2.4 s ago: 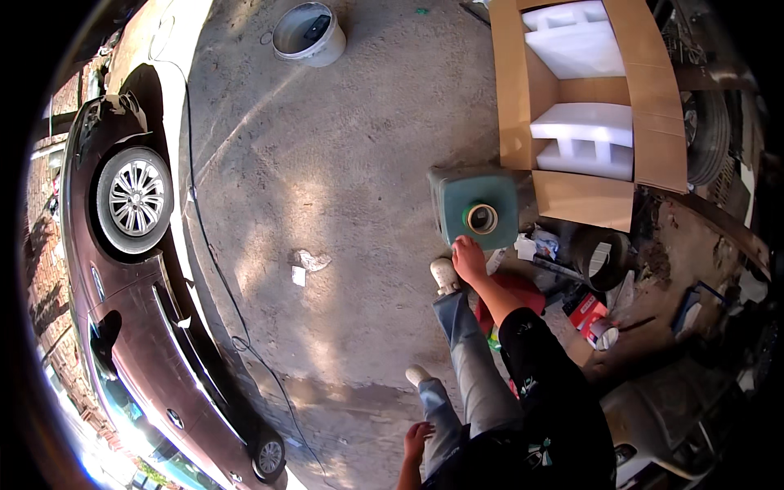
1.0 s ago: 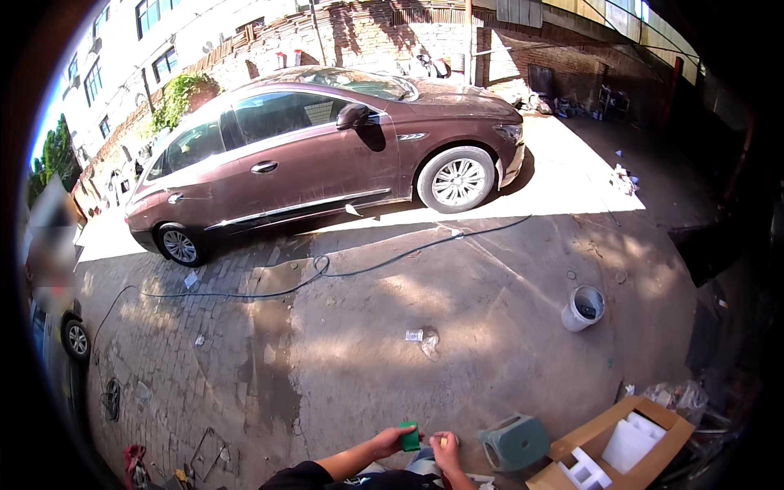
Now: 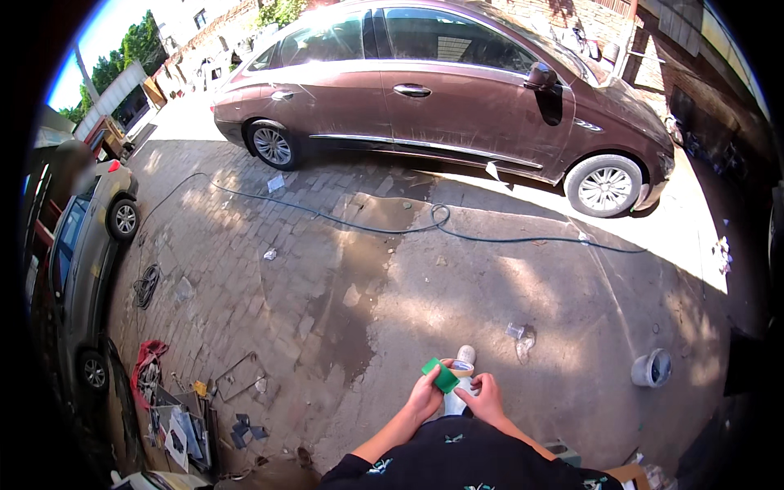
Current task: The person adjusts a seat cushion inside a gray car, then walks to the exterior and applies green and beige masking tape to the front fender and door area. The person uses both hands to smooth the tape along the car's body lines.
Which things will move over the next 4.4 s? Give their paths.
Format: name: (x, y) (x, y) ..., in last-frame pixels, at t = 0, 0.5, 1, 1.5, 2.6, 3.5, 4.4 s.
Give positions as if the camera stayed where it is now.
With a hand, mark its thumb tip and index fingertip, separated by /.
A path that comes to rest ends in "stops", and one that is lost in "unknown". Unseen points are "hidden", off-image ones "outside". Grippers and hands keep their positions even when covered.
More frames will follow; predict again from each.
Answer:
green tape roll: (440, 376) (447, 275) (438, 229) (464, 246) (426, 241) (287, 185) (227, 177)
beige masking tape roll: (458, 367) (455, 303) (451, 293) (481, 335) (455, 304) (304, 224) (250, 213)
small white sheet: (492, 170) (492, 170) (492, 170) (494, 171) (444, 191) (324, 130) (273, 100)
left hand: (438, 366)/(452, 362) (452, 270)/(457, 268) (440, 224)/(443, 226) (460, 244)/(462, 249) (428, 237)/(430, 238) (284, 181)/(288, 180) (224, 175)/(228, 174)
right hand: (457, 390)/(473, 382) (461, 289)/(458, 297) (470, 232)/(477, 239) (497, 184)/(503, 182) (446, 215)/(446, 217) (328, 141)/(330, 140) (278, 95)/(279, 95)

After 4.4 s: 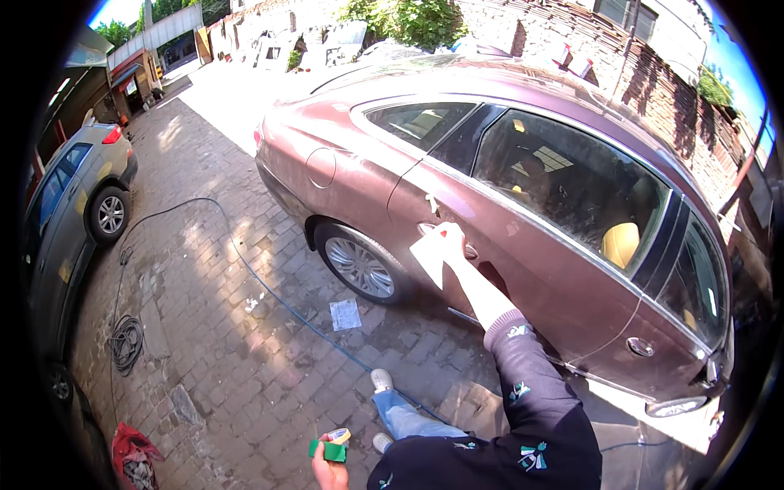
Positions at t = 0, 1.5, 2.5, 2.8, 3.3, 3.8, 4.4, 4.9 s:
green tape roll: (328, 451) outside hidden outside hidden hidden hidden hidden
beige masking tape roll: (336, 437) (266, 487) hidden outside hidden hidden hidden hidden
small white sheet: (429, 256) (303, 380) (153, 440) (144, 452) hidden hidden hidden hidden
left hand: (318, 442)/(324, 434) outside/(263, 488) unknown
right hand: (433, 234)/(436, 236) (313, 393)/(317, 391) (169, 438)/(168, 436) (141, 434)/(145, 434) (115, 446)/(119, 445) (84, 421)/(87, 423) unknown

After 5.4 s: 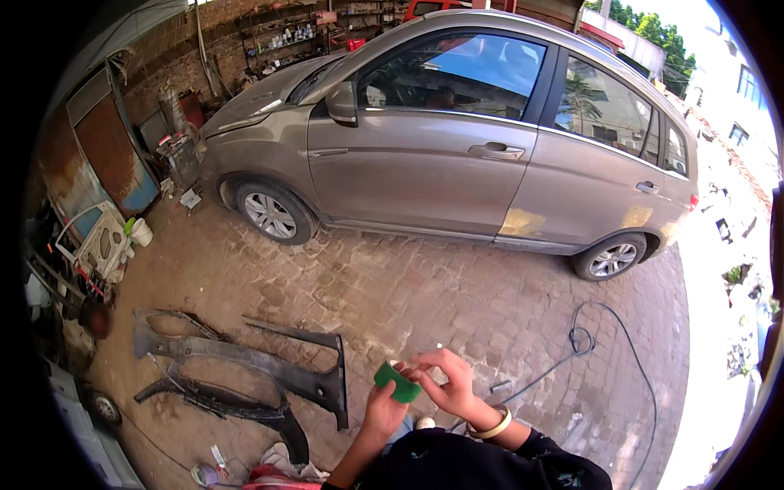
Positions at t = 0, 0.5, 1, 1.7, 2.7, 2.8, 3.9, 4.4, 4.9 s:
green tape roll: (397, 382) (342, 252) (262, 229) (180, 214) (159, 164) (159, 163) (186, 120) (205, 97) (231, 83)
beige masking tape roll: (491, 423) (426, 258) (323, 205) (222, 193) (187, 172) (187, 170) (202, 115) (222, 93) (246, 81)
left hand: (391, 382)/(401, 365) (331, 250)/(341, 240) (252, 228)/(257, 222) (183, 209)/(180, 212) (177, 158)/(181, 148) (177, 157)/(181, 148) (199, 118)/(204, 113) (218, 96)/(221, 95) (244, 82)/(247, 82)
right hand: (415, 374)/(416, 356) (360, 266)/(353, 242) (279, 237)/(268, 218) (188, 215)/(181, 206) (169, 181)/(170, 182) (170, 178)/(170, 180) (204, 113)/(201, 116) (224, 90)/(224, 91) (244, 82)/(246, 81)

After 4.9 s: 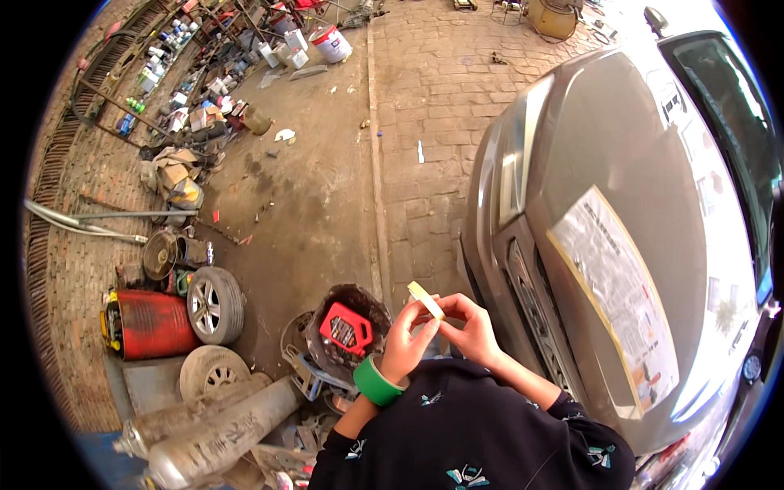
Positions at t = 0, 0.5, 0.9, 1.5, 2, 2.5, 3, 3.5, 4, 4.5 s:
green tape roll: (380, 381) (339, 172) (358, 66) outside outside outside outside outside outside outside
beige masking tape roll: (425, 301) (405, 142) (409, 51) (460, 2) outside outside outside (598, 3) (608, 10) outside
left hand: (435, 317)/(432, 301) (398, 144)/(401, 131) (406, 63)/(408, 60) (452, 8)/(455, 6) outside outside outside (590, 2)/(592, 4) (599, 7)/(601, 9) outside
right hand: (437, 321)/(439, 305) (412, 150)/(412, 137) (424, 48)/(419, 48) (458, 4)/(457, 2) outside outside outside (599, 3)/(598, 1) (606, 7)/(609, 8) outside

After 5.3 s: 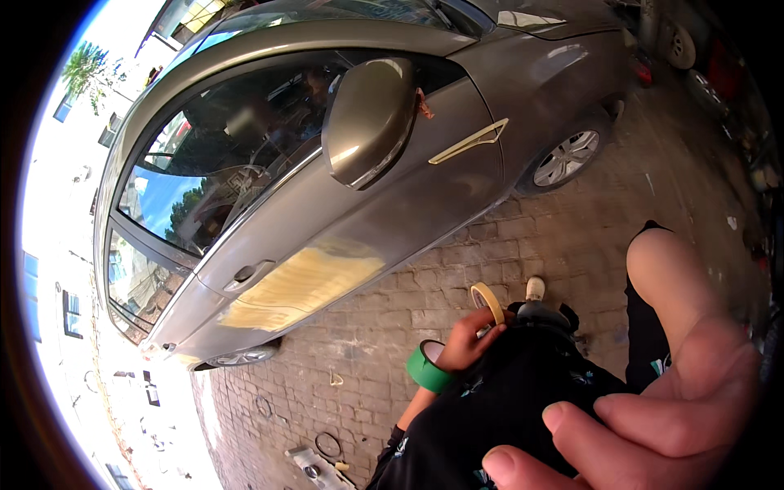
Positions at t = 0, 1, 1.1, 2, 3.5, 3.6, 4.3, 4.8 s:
green tape roll: (430, 367) (440, 357) (440, 360) (441, 319) (476, 307) (475, 309) (471, 298) (468, 289)
beige masking tape roll: (488, 306) (534, 319) (546, 324) (563, 334) (587, 330) (585, 329) (583, 327) (595, 317)
left hand: (503, 329)/(508, 317) (527, 347)/(534, 337) (528, 345)/(533, 338) (474, 291)/(481, 280) (439, 314)/(458, 306) (454, 323)/(461, 317) (488, 321)/(471, 313) (482, 312)/(469, 295)
right hand: outside (442, 291)/(424, 302) (437, 296)/(427, 308) (460, 332)/(464, 317) (496, 283)/(480, 283) (492, 276)/(477, 271) (484, 276)/(486, 273) (493, 270)/(497, 269)

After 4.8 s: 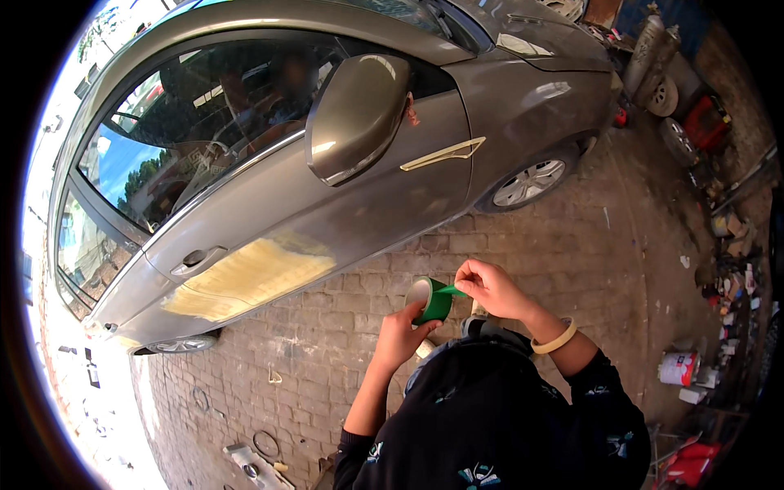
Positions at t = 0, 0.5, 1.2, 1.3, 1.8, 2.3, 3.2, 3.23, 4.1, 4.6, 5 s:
green tape roll: (429, 300) (426, 317) (434, 316) (432, 311) (455, 308) (456, 262) (428, 201) (428, 199) (420, 188) stops
beige masking tape roll: (554, 337) (554, 329) (555, 342) (555, 343) (567, 319) (556, 248) (530, 210) (528, 209) (514, 210) stops
left hand: (440, 324)/(428, 306) (436, 315)/(425, 316) (443, 325)/(431, 325) (444, 319)/(433, 320) (466, 312)/(456, 312) (472, 271)/(456, 262) (438, 208)/(429, 203) (438, 206)/(429, 201) (425, 176)/(421, 184) (422, 173)/(419, 178) (425, 171)/(420, 177)
right hand: (457, 284)/(460, 284) (461, 273)/(463, 273) (483, 267)/(487, 266) (485, 267)/(489, 265) (502, 273)/(504, 271) (491, 219)/(495, 218) (478, 162)/(482, 161) (478, 160)/(481, 159) (470, 154)/(474, 154) (469, 153)/(475, 153) (471, 157)/(479, 159)

